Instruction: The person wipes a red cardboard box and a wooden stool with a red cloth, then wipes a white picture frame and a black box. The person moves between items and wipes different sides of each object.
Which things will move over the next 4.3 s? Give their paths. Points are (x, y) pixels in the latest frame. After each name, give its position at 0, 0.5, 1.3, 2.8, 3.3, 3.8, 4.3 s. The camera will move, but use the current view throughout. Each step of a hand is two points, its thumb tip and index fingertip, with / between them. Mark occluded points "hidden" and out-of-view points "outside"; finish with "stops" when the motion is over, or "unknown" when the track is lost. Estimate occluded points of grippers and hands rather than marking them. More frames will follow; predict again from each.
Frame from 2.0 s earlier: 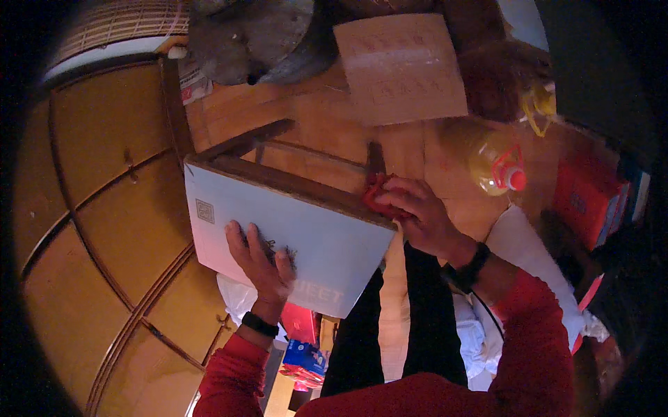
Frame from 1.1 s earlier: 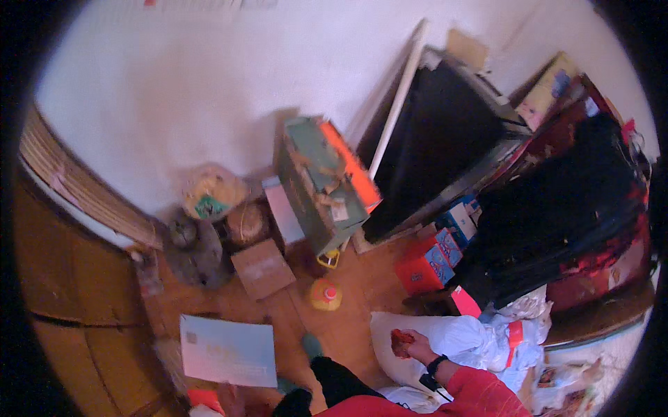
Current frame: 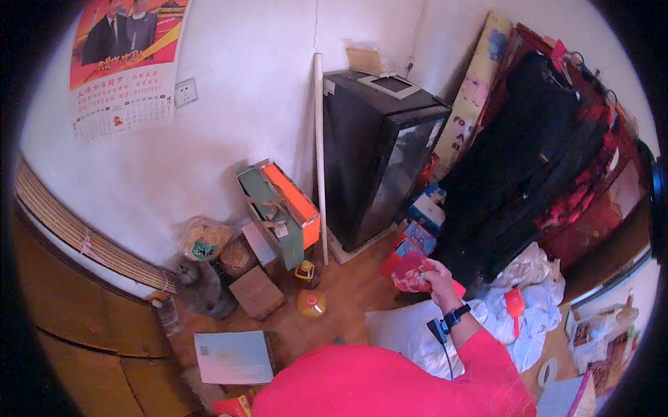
red cloth: (412, 274) (429, 222) (380, 101) (420, 99) (415, 101) (425, 102) (425, 102)
left hand: (251, 370)/(248, 366) (258, 368)/(256, 367) (275, 320)/(274, 322) (299, 275)/(304, 278) (396, 120)/(395, 109) (403, 128)/(400, 112) (406, 127)/(403, 111)
right hand: (421, 273)/(421, 260) (441, 219)/(440, 211) (390, 113)/(386, 99) (424, 105)/(424, 102) (421, 108)/(420, 104) (380, 61)/(385, 48) (380, 65)/(386, 65)

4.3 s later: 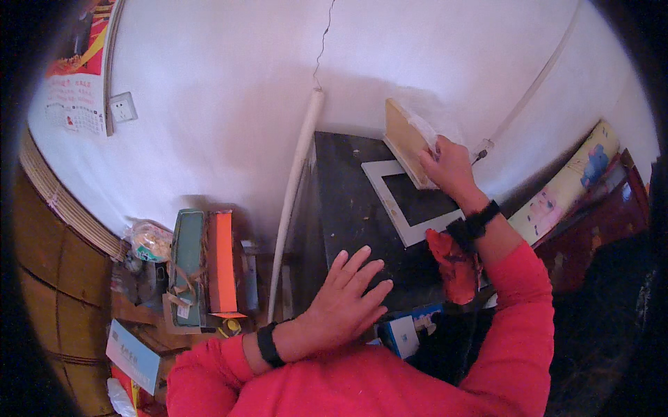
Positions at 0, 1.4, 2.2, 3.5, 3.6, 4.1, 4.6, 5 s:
red cloth: (454, 267) (439, 264) (448, 276) (442, 174) (448, 186) (444, 180) (462, 255) (428, 265)
white tray with wooden board and plastic bag: (415, 144) (419, 179) (429, 167) (428, 156) (429, 156) (423, 154) (418, 157) (415, 156)
left hand: (379, 311)/(388, 286) (375, 289)/(390, 262) (372, 228)/(378, 219) (367, 241)/(369, 221) (366, 239)/(369, 221) (362, 241)/(367, 221) (368, 237)/(371, 220) (370, 236)/(373, 221)
right hand: (420, 151)/(433, 152) (435, 285)/(450, 251) (451, 292)/(457, 282) (440, 167)/(436, 159) (449, 186)/(442, 178) (447, 183)/(441, 172) (467, 257)/(463, 247) (444, 275)/(441, 263)

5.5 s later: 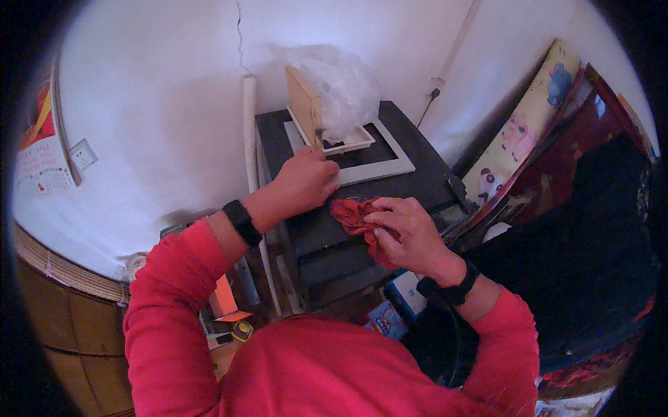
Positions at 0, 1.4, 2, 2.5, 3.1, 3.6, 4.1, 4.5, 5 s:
red cloth: (361, 222) (278, 187) (260, 114) (272, 111) (326, 215) (347, 205) (395, 206) (407, 222) (447, 205)
left hand: (333, 187)/(330, 177) (320, 305)/(303, 268) (319, 303)/(305, 263) (325, 301)/(308, 263) (323, 300)/(304, 262) (318, 299)/(298, 261) (315, 299)/(297, 261) (312, 298)/(295, 259) (301, 298)/(286, 262)
right hand: (387, 228)/(378, 216) (286, 181)/(285, 179) (257, 105)/(259, 96) (274, 109)/(279, 107) (349, 214)/(338, 204) (374, 213)/(363, 200) (413, 216)/(409, 205) (424, 231)/(422, 223) (457, 221)/(459, 210)

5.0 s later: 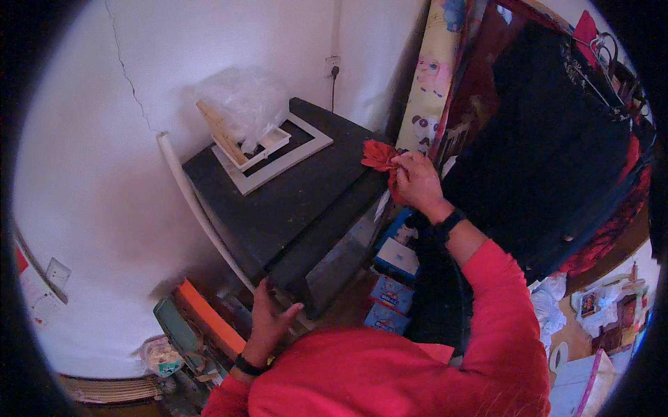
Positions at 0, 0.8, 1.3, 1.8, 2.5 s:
red cloth: (383, 162) (395, 189) (376, 162) (370, 169) (391, 207)
left hand: (297, 306)/(268, 281) (283, 244)/(274, 220) (290, 248)/(279, 225) (292, 246)/(281, 225) (284, 240)/(277, 217)
right hand: (398, 170)/(396, 160) (381, 201)/(388, 192) (396, 161)/(393, 153) (383, 180)/(380, 169) (370, 227)/(375, 221)

